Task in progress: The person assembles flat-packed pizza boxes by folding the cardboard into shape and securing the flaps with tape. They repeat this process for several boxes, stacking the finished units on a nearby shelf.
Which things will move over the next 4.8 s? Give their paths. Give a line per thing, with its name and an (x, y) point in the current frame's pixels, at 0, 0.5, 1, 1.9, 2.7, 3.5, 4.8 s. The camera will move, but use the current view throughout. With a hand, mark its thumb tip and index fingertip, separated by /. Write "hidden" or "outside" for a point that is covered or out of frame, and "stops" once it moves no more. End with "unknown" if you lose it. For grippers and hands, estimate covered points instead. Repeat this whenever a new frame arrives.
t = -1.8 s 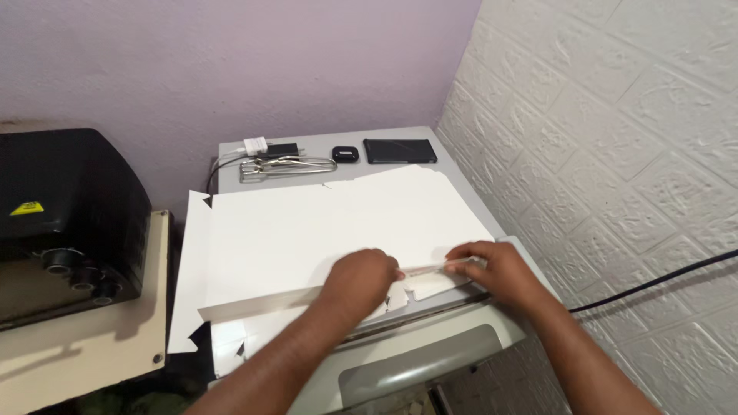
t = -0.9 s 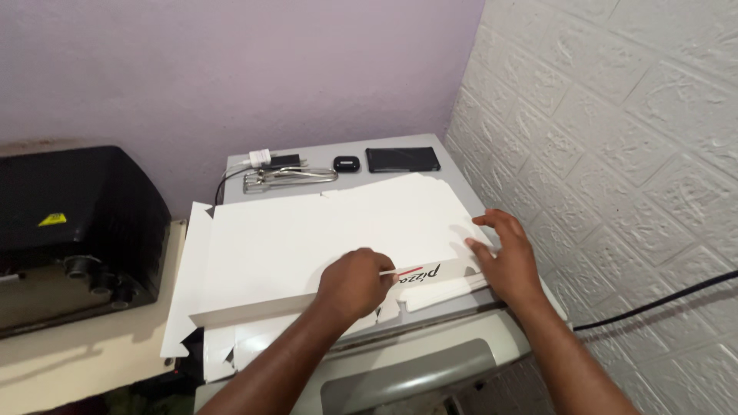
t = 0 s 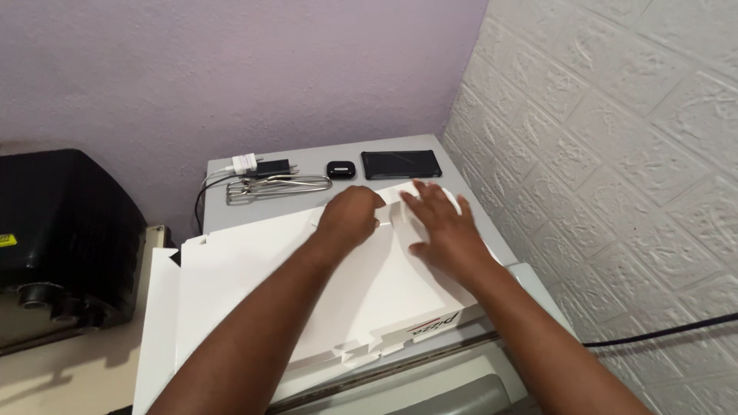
white cardboard pizza box: (346, 277) (344, 282) (350, 279) (329, 286) (343, 285) (329, 292) (340, 287)
left hand: (376, 221)/(379, 207) (377, 253)/(380, 248) (351, 265)/(329, 216) (124, 278)/(133, 264) (112, 303)/(203, 279) (187, 300)/(190, 284) (254, 278)/(255, 276)
right hand: (413, 250)/(402, 192) (396, 265)/(393, 231) (390, 277)/(390, 240) (477, 210)/(477, 196) (481, 242)/(486, 242) (366, 250)/(372, 207) (308, 266)/(306, 252)

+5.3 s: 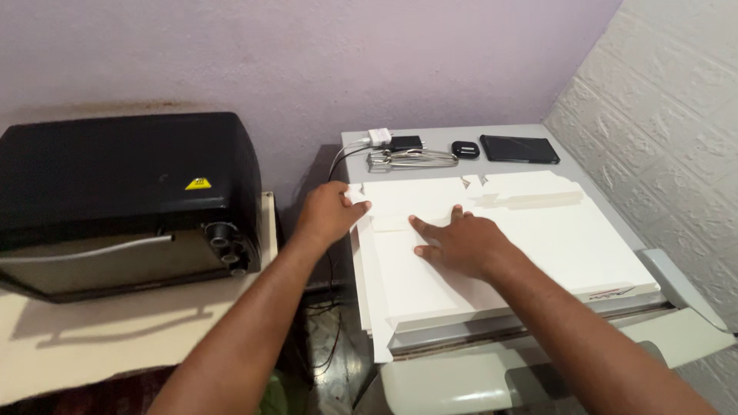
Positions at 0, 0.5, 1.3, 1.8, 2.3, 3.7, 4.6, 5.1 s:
white cardboard pizza box: (490, 242) (492, 246) (488, 252) (484, 240) (504, 251) (500, 213) (493, 218) (497, 212)
left hand: (362, 207)/(348, 186) (346, 233)/(362, 224) (336, 319)/(355, 286) (370, 282)/(351, 272) (437, 295)/(421, 271) (514, 264)/(506, 259) (418, 200)/(428, 190) (422, 200)/(425, 195)
right hand: (417, 248)/(411, 216) (417, 246)/(414, 214) (425, 324)/(419, 302) (410, 296)/(413, 286) (513, 313)/(524, 284) (559, 278)/(560, 263) (540, 249)/(579, 245) (465, 171)/(443, 156)

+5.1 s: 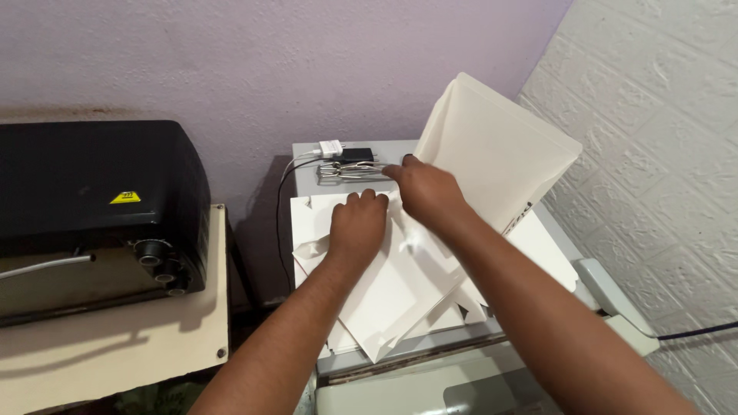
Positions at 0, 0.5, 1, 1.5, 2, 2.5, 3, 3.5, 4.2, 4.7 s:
white cardboard pizza box: (444, 225) (440, 216) (440, 214) (440, 221) (449, 228) (395, 189) (165, 206) outside (131, 150) (131, 150)
white cardboard pizza box: (450, 282) (450, 282) (450, 282) (450, 282) (450, 282) (450, 282) (450, 282) (450, 282) (439, 262) (458, 253)
left hand: (372, 213)/(376, 208) (372, 217)/(375, 214) (371, 215)/(375, 212) (371, 210)/(375, 202) (330, 258)/(293, 226) (227, 307)/(241, 293) (10, 381)/(77, 343) (37, 241)/(76, 249) (343, 257)/(339, 243) (456, 268)/(443, 234)
right hand: (411, 186)/(391, 171) (413, 182)/(405, 183) (411, 185)/(402, 186) (400, 193)/(402, 198) (487, 246)/(552, 215) (516, 174)/(492, 173) (261, 144)/(255, 159) (147, 177)/(180, 142) (553, 241)/(564, 243) (552, 241)/(572, 248)

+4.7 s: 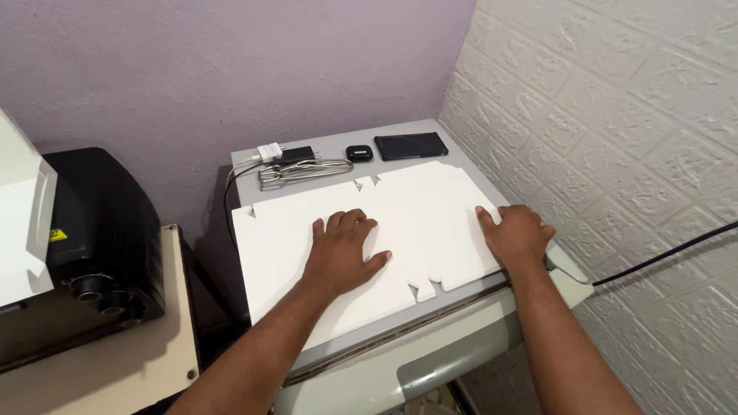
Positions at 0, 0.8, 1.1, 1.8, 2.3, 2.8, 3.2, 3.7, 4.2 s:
white cardboard pizza box: (386, 242) (387, 224) (332, 236) (331, 247) (335, 247) (337, 249) (335, 246) (330, 243) (331, 241)
left hand: (385, 257)/(371, 226) (401, 261)/(380, 222) (402, 265)/(382, 225) (360, 263)/(357, 241) (356, 265)/(352, 246) (341, 272)/(336, 254) (291, 203)/(303, 197) (432, 310)/(424, 269) (432, 318)/(429, 278)
right hand: (479, 213)/(501, 215) (504, 164)/(456, 167) (365, 244)/(371, 218) (347, 234)/(374, 205) (361, 258)/(380, 217) (375, 306)/(396, 250) (370, 308)/(396, 251) (381, 308)/(387, 259) (377, 312)/(389, 268)

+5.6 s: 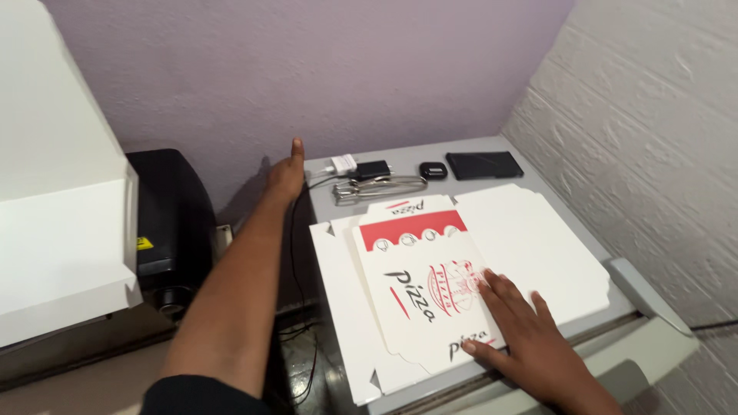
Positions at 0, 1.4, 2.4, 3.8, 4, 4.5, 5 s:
white cardboard pizza box: (421, 282) (493, 249) (388, 287) (532, 256) (537, 254) (483, 278) (487, 276)
left hand: (299, 143)/(298, 166) (444, 291)/(429, 260) (422, 320)/(419, 291) (366, 254)/(342, 244) (375, 277)/(330, 248) (370, 297)/(326, 249) (385, 292)/(378, 242)
right hand: (470, 345)/(483, 284) (569, 280)/(540, 289) (460, 363)/(452, 282) (627, 306)/(567, 291) (627, 313)/(575, 298) (530, 256)/(528, 227) (394, 331)/(390, 268)

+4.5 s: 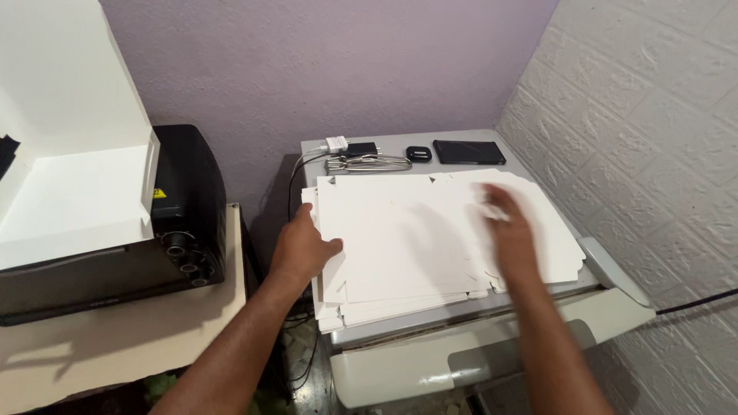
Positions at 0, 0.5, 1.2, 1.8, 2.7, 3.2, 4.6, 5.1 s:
white cardboard pizza box: (444, 234) (449, 234) (451, 236) (438, 235) (435, 221) (438, 224) (442, 233) (438, 226)
left hand: (341, 245)/(307, 204) (358, 245)/(355, 202) (347, 231)/(343, 191) (349, 253)/(330, 203) (382, 299)/(393, 269) (375, 271)/(370, 229) (424, 272)/(425, 242) (419, 261)/(417, 234)
right hand: (485, 213)/(487, 190) (361, 275)/(364, 225) (368, 282)/(380, 214) (514, 181)/(502, 185) (440, 272)/(429, 259) (429, 269)/(446, 254) (457, 262)/(475, 251) (512, 299)/(511, 250)

